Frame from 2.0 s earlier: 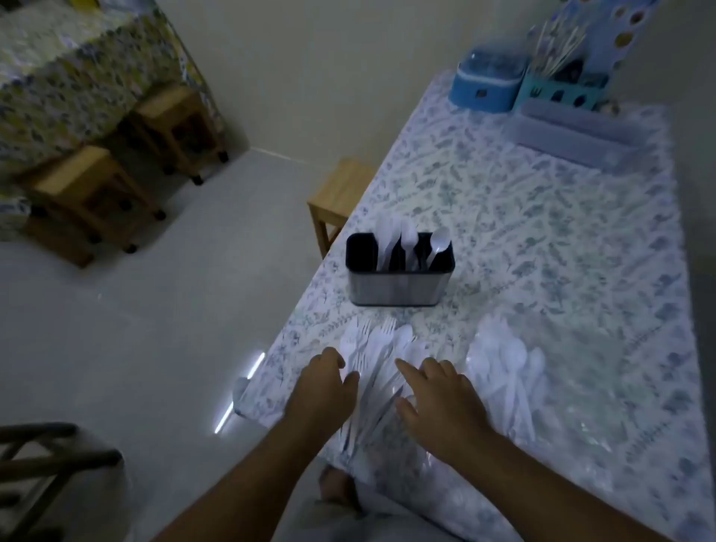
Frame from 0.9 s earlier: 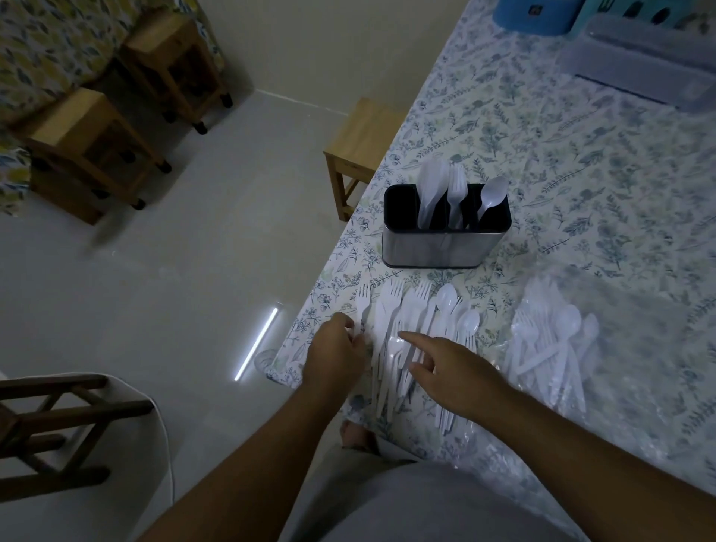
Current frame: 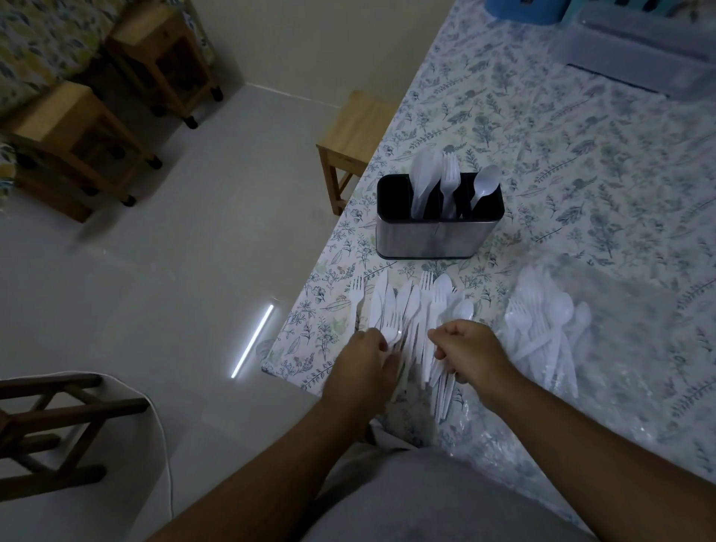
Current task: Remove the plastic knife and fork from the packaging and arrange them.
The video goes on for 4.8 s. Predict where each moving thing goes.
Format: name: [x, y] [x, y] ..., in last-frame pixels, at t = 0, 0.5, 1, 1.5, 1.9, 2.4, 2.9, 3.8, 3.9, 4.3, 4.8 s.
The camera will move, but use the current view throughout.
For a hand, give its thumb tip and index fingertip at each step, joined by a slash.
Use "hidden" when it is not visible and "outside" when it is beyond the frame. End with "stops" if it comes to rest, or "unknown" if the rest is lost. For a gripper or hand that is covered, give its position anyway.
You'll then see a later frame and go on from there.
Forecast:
bunch of white plastic knives: [392, 324] [387, 317] [383, 314] [395, 312] [392, 310] [420, 304] [458, 312] [480, 339] [480, 340] [482, 344] [480, 346]
left hand: [399, 350]/[390, 351] [385, 353]/[380, 342] [387, 343]/[360, 327] [405, 331]/[378, 322] [396, 340]/[377, 327] [421, 330]/[409, 334] [389, 307]/[406, 313] [426, 341]/[418, 333] [415, 344]/[407, 336] [404, 327]/[390, 321] [387, 322]/[381, 320]
right hand: [434, 332]/[433, 341] [446, 333]/[442, 325] [442, 336]/[429, 330] [446, 338]/[430, 334] [445, 341]/[429, 337] [421, 312]/[413, 316] [441, 297]/[433, 297] [463, 324]/[453, 341] [465, 327]/[454, 346] [462, 334]/[453, 347] [458, 338]/[448, 346]

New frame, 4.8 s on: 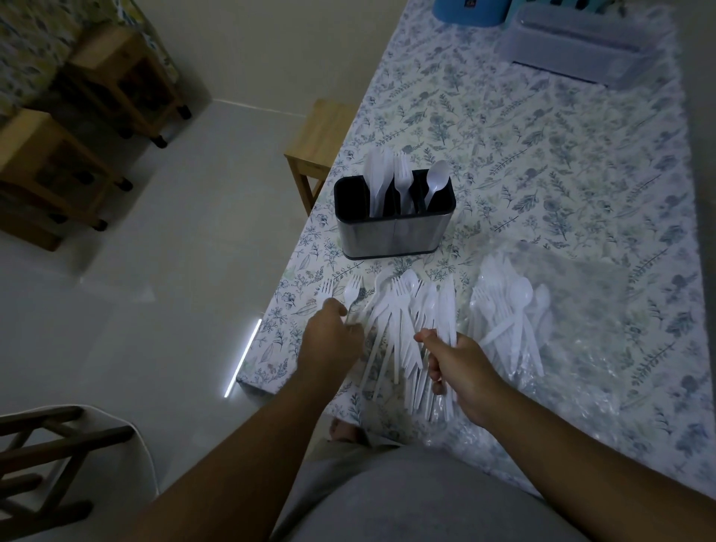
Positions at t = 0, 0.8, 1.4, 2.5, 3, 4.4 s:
bunch of white plastic knives: [445, 335] [441, 334] [429, 339] [428, 338] [440, 340] [443, 336]
left hand: [356, 321]/[349, 320] [369, 358]/[354, 368] [393, 358]/[386, 365] [343, 341]/[337, 347] [408, 347]/[398, 357] [422, 360]/[419, 374]
right hand: [424, 330]/[415, 339] [421, 329]/[411, 337] [404, 323]/[402, 340] [409, 330]/[405, 341] [420, 323]/[417, 331] [418, 326]/[411, 334]

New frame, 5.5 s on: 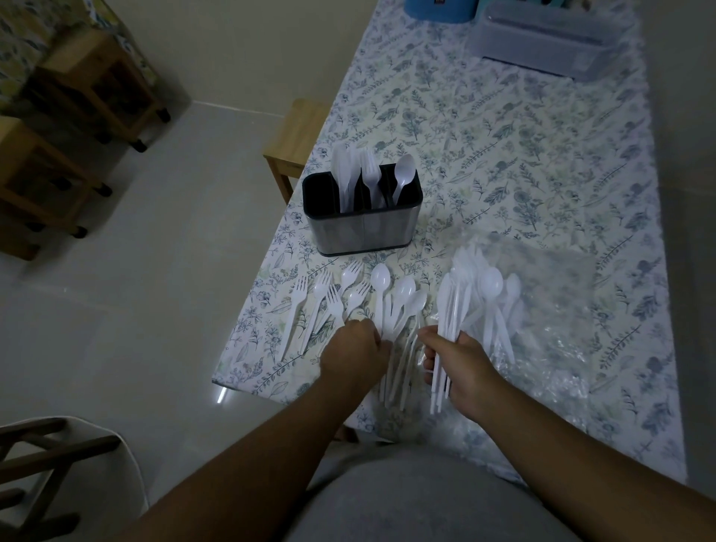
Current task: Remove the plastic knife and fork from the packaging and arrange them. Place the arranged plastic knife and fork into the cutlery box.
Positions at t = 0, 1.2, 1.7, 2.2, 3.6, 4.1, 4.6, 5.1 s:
bunch of white plastic knives: [446, 335] [447, 336] [447, 307] [442, 272] [461, 332] [332, 139] [309, 169] [313, 186]
left hand: [390, 338]/[376, 348] [405, 344]/[380, 359] [412, 315]/[412, 322] [375, 286]/[408, 287] [478, 334]/[475, 355] [347, 152]/[340, 169] [317, 181]/[312, 185] [307, 255]/[290, 245]
right hand: [419, 334]/[421, 336] [421, 332]/[417, 336] [424, 300]/[417, 296] [410, 289]/[408, 283] [440, 351]/[435, 349] [345, 168]/[328, 177] [327, 191]/[329, 203] [358, 227]/[355, 215]

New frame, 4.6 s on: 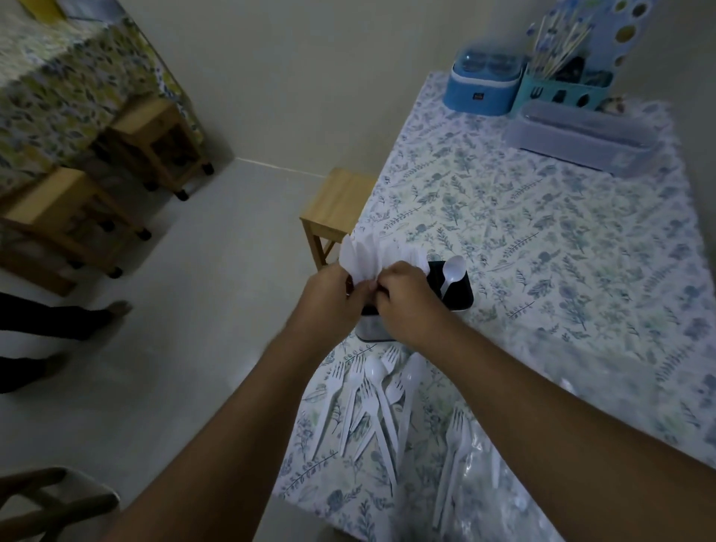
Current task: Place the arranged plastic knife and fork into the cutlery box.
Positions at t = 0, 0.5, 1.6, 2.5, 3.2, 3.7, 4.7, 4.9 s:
bunch of white plastic knives: [362, 268] [365, 285] stops
bunch of white plastic forks: [354, 405] [354, 405] [354, 405] [441, 435] [497, 471] [520, 484] [495, 476] [484, 468]
left hand: [370, 281]/[362, 282] [351, 351]/[335, 338] [340, 379]/[345, 384] [376, 435]/[367, 427] [448, 453]/[448, 447] [454, 442]/[449, 442] [478, 463]/[480, 452] [458, 457]/[467, 450]
right hand: [378, 290]/[377, 299] [409, 332]/[404, 316] [410, 417]/[398, 420] [431, 436]/[420, 431] [489, 458]/[473, 468] [513, 474]/[497, 471] [489, 470]/[472, 465] [472, 468]/[456, 461]

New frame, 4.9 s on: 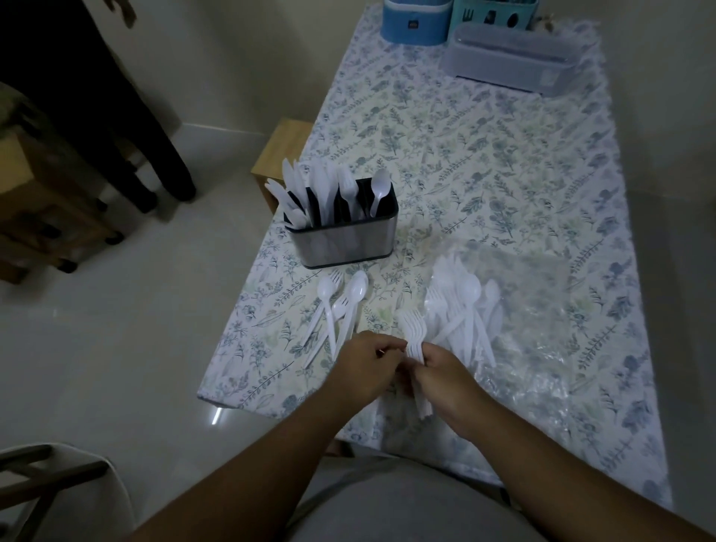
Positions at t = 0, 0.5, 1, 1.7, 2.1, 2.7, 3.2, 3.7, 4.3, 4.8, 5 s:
bunch of white plastic forks: [416, 355] [395, 347] [390, 345] [387, 345] [390, 342] [396, 330] [392, 320] [389, 313] [331, 164] [330, 172] [338, 163]
left hand: [392, 348]/[402, 343] [352, 334]/[350, 337] [324, 328]/[326, 335] [350, 334]/[355, 337] [323, 328]/[328, 326] [377, 346]/[385, 319] [378, 308]/[379, 297] [388, 310]/[385, 299] [322, 165]/[322, 147] [322, 174]/[324, 158] [329, 161]/[330, 142]
right hand: [405, 356]/[392, 353] [388, 350]/[375, 345] [383, 347]/[372, 343] [375, 347]/[368, 341] [382, 343]/[373, 342] [389, 334]/[374, 327] [386, 326]/[371, 328] [392, 318]/[374, 314] [329, 167]/[319, 158] [333, 176]/[320, 164] [342, 164]/[328, 153]

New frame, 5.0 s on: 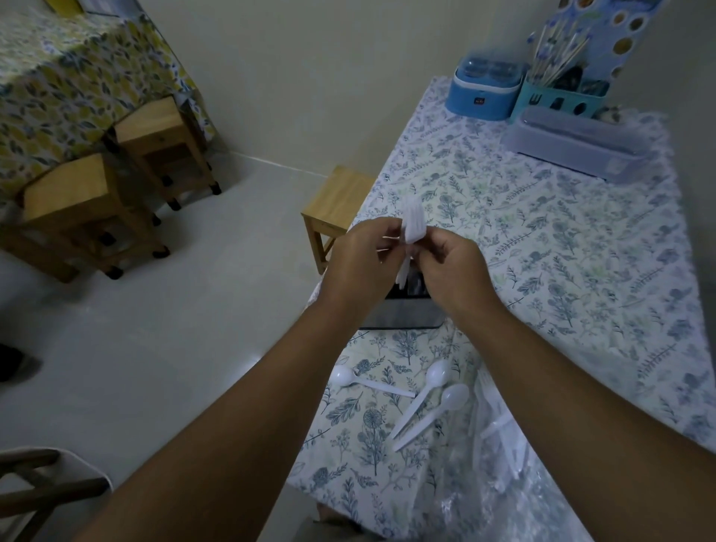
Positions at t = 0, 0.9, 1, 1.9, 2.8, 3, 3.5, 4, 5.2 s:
bunch of white plastic forks: [411, 240] [414, 266] stops
bunch of white plastic spoons: [414, 398] [414, 398] [399, 400] [432, 403] [476, 417] [492, 437] [473, 414] [470, 272] [439, 267]
left hand: [406, 242]/[410, 223] [350, 367]/[344, 347] [347, 385]/[340, 364] [407, 396]/[406, 394] [471, 439]/[477, 432] [448, 425]/[446, 412] [466, 426]/[486, 402] [474, 261]/[478, 252] [469, 444]/[496, 410]
right hand: [416, 245]/[403, 231] [438, 351]/[428, 341] [424, 379]/[413, 369] [466, 418]/[453, 402] [471, 413]/[462, 411] [495, 418]/[482, 418] [479, 409]/[458, 401] [475, 270]/[486, 242] [519, 537]/[512, 498]

